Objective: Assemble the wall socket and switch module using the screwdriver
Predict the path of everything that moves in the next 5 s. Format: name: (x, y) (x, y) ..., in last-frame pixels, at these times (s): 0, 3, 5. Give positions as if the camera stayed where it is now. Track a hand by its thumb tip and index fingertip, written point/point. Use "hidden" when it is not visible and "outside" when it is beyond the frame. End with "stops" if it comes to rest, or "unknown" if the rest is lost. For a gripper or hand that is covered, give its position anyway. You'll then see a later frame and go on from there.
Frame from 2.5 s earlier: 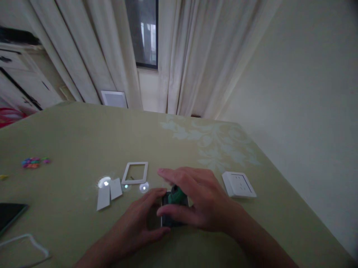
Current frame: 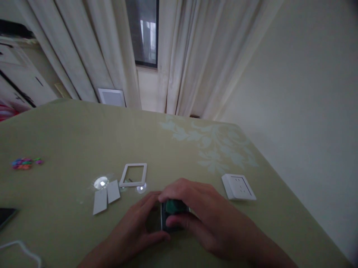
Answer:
green-handled screwdriver: (175, 206) (245, 225) (230, 201)
black switch module in white box: (171, 216) (205, 236) hidden
small metal screw: (130, 179) (207, 206) hidden
left hand: (165, 233)/(169, 199) (185, 197)/(189, 199) unknown
right hand: (166, 227)/(158, 203) (231, 205)/(228, 219) (217, 188)/(219, 195)

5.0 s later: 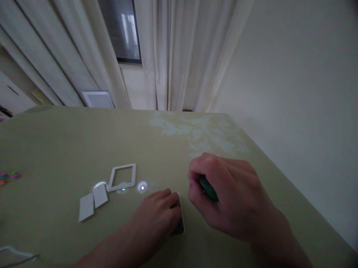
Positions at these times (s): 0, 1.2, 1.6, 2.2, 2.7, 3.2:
green-handled screwdriver: (207, 188) (166, 183) (164, 189) (162, 189) (160, 190) (156, 194)
right hand: (195, 177)/(195, 184) (161, 166)/(167, 172) (159, 178)/(167, 181) (159, 177)/(165, 181) (160, 178)/(164, 182) (156, 191)/(159, 195)

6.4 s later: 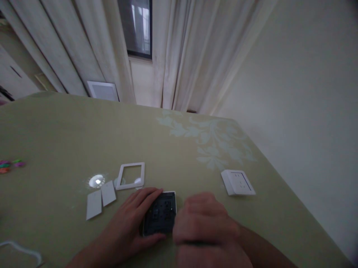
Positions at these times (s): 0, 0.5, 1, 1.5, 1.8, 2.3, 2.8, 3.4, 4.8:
green-handled screwdriver: hidden (180, 202) (178, 216) (187, 199) (184, 207) (178, 222) (189, 199) (189, 200) (200, 203)

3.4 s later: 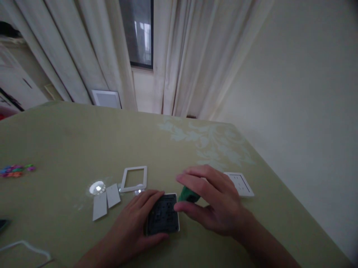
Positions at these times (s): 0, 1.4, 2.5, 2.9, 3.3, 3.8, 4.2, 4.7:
green-handled screwdriver: (188, 195) (198, 198) (195, 197) (196, 203) (190, 194) (188, 202) (190, 194) (185, 200)
right hand: (180, 206)/(180, 182) (190, 198)/(189, 186) (181, 197)/(182, 178) (178, 207)/(183, 185) (185, 201)/(178, 176) (184, 209)/(169, 193) (183, 208)/(171, 181) (182, 217)/(167, 190)

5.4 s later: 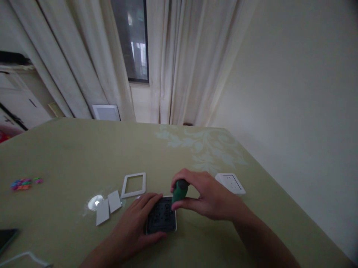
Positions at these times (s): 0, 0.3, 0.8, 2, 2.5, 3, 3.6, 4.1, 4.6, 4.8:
green-handled screwdriver: (179, 192) (167, 199) (185, 240) outside outside (236, 259) (221, 226) (247, 240) stops
black switch module in white box: (162, 214) (164, 215) (172, 229) (178, 260) (170, 265) (170, 265) (170, 265) (175, 267) stops
white rocker plate: (115, 201) (115, 201) (115, 201) (115, 201) (115, 201) (119, 203) (155, 266) outside outside outside
left hand: (158, 228)/(163, 196) (163, 228)/(169, 196) (177, 242)/(181, 210) (184, 265)/(180, 226) (161, 214)/(163, 197) (116, 205)/(116, 198) (143, 260)/(151, 237) outside/(167, 260) outside/(166, 266) outside/(170, 267)
right hand: (170, 212)/(173, 191) (160, 199)/(161, 182) (169, 213)/(173, 199) (188, 239)/(197, 222) (230, 235)/(216, 214) (219, 234)/(210, 217) (214, 216)/(209, 205) outside/(167, 244) outside/(164, 261) outside/(163, 264)

